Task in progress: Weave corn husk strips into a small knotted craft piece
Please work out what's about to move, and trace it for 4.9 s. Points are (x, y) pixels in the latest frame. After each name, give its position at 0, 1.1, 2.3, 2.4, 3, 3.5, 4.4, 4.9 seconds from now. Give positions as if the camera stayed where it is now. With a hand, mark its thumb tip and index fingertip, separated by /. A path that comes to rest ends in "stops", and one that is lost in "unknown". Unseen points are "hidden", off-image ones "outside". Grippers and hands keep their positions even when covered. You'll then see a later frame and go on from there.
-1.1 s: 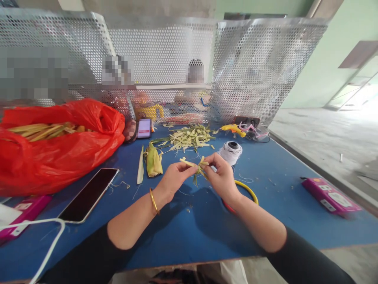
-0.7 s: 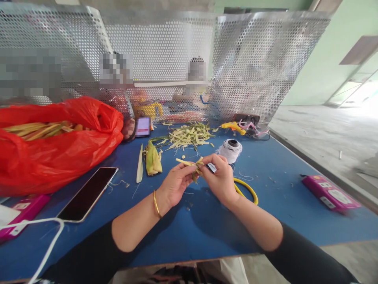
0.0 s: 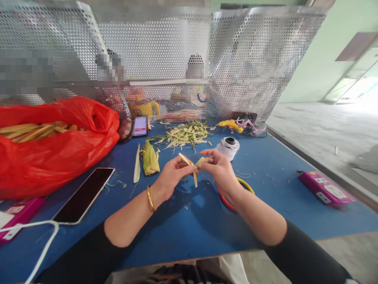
knotted corn husk strips: (194, 168) (188, 174) (189, 171) (191, 170) (182, 164) (177, 164) (176, 171) (182, 181)
thin white thread: hidden hidden hidden hidden hidden (198, 170) (186, 168) (184, 175)
left hand: (198, 167)/(193, 166) (196, 171)/(193, 172) (195, 175)/(196, 181) (194, 174)/(195, 183) (188, 161)/(188, 164) (181, 160)/(182, 163) (182, 168)/(180, 170) (193, 182)/(188, 184)
right hand: (198, 164)/(201, 154) (196, 167)/(193, 173) (194, 171)/(198, 176) (191, 170)/(198, 175) (236, 164)/(235, 166) (203, 170)/(201, 171) (188, 170)/(188, 171) (186, 173)/(187, 178)

